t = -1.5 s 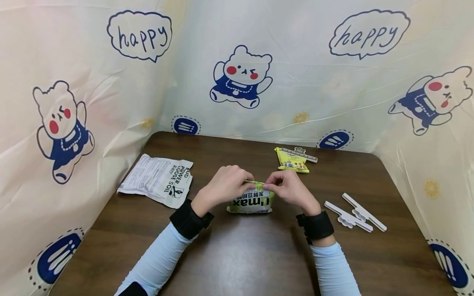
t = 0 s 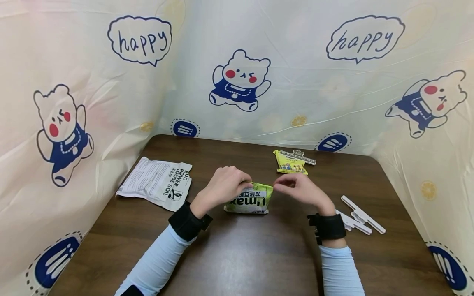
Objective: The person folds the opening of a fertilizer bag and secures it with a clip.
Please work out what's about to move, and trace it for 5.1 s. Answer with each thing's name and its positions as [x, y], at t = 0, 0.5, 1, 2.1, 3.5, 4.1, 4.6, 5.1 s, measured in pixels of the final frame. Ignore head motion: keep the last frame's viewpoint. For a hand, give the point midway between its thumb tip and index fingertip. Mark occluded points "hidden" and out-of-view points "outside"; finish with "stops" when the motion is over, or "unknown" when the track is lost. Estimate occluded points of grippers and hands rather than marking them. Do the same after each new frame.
white sealing clip: [350, 220] [350, 220] [338, 215] [326, 204] [315, 197] [316, 198] [307, 191] [295, 187]
right hand: [269, 188] [311, 204] [314, 204] [310, 199] [307, 195] [309, 194] [300, 188] [291, 186]

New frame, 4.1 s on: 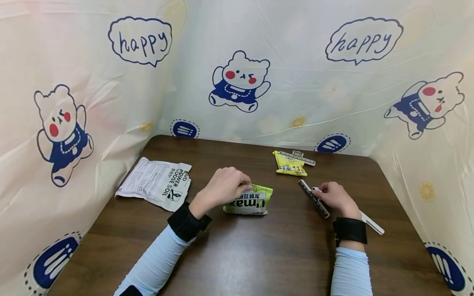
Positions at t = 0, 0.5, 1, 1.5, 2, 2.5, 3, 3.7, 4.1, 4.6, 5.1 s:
white sealing clip: [315, 198] [306, 191] [295, 187] [290, 184] [283, 188] [275, 189] stops
left hand: [245, 189] [245, 189] [245, 189] [245, 189] [245, 189] [245, 189] [245, 190] [240, 188] [241, 187] [243, 187] [236, 184]
right hand: [308, 194] [299, 189] [290, 186] [287, 183] [279, 185] [271, 188] [269, 188] [271, 189] [271, 189] [267, 189] [267, 188]

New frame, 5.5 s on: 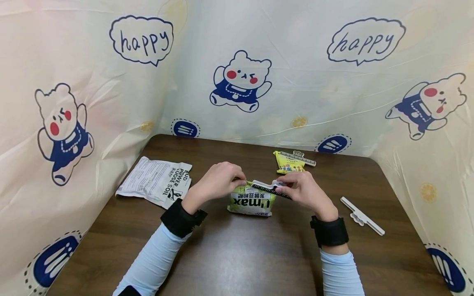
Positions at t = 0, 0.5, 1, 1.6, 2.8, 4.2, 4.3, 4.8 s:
green and white Umax fertilizer bag: [250, 201] [254, 202] [254, 203] [256, 204] [257, 203] [256, 203] [256, 203] [261, 201]
left hand: [239, 184] [243, 186] [237, 185] [240, 186] [237, 187] [240, 181] [242, 180] [260, 199]

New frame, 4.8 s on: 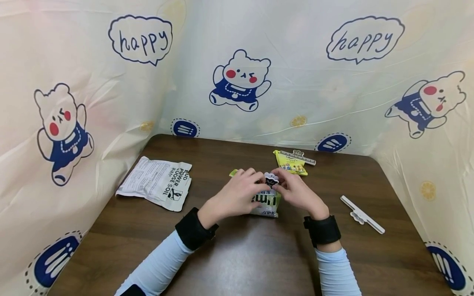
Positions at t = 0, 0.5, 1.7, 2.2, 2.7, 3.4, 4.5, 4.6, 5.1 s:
green and white Umax fertilizer bag: [261, 200] [262, 198] [262, 196] [256, 194] [255, 193] [254, 186] [253, 181] [253, 180] [251, 176]
white sealing clip: [268, 180] [266, 182] [268, 184] [260, 174] stops
left hand: [259, 199] [258, 209] [258, 206] [250, 215] [248, 218] [251, 209] [249, 207] stops
right hand: [264, 182] [265, 181] [271, 195] [263, 210] [260, 211] [258, 209] [254, 204] [254, 203] [255, 199]

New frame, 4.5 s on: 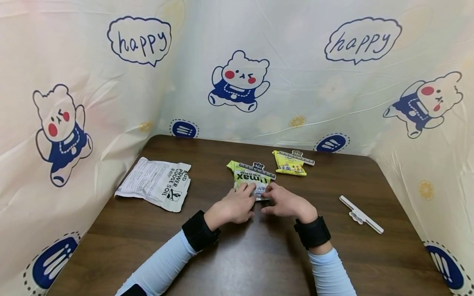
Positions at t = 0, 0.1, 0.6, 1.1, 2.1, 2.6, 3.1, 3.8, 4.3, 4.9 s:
green and white Umax fertilizer bag: [252, 181] [252, 180] [250, 177] [250, 176] [250, 171] [250, 169] [250, 167] [252, 163] [253, 161] [253, 160]
left hand: [248, 207] [248, 207] [248, 205] [248, 205] [248, 201] [248, 199] [250, 194] [251, 190] [252, 188] [252, 184]
right hand: [253, 204] [253, 203] [254, 199] [254, 200] [254, 198] [253, 197] [263, 197] [259, 201] stops

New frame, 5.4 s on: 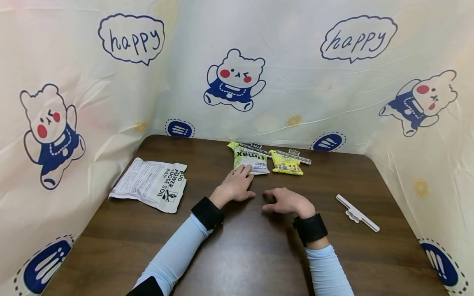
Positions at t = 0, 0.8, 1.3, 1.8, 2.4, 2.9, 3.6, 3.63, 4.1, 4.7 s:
white loose soil bag: [150, 184] [150, 184] [150, 184] [150, 184] [151, 184] [158, 184] [170, 186] stops
left hand: [248, 184] [206, 169] [200, 170] [190, 169] [194, 179] [202, 186] [213, 183] [211, 182] [174, 171] [170, 171]

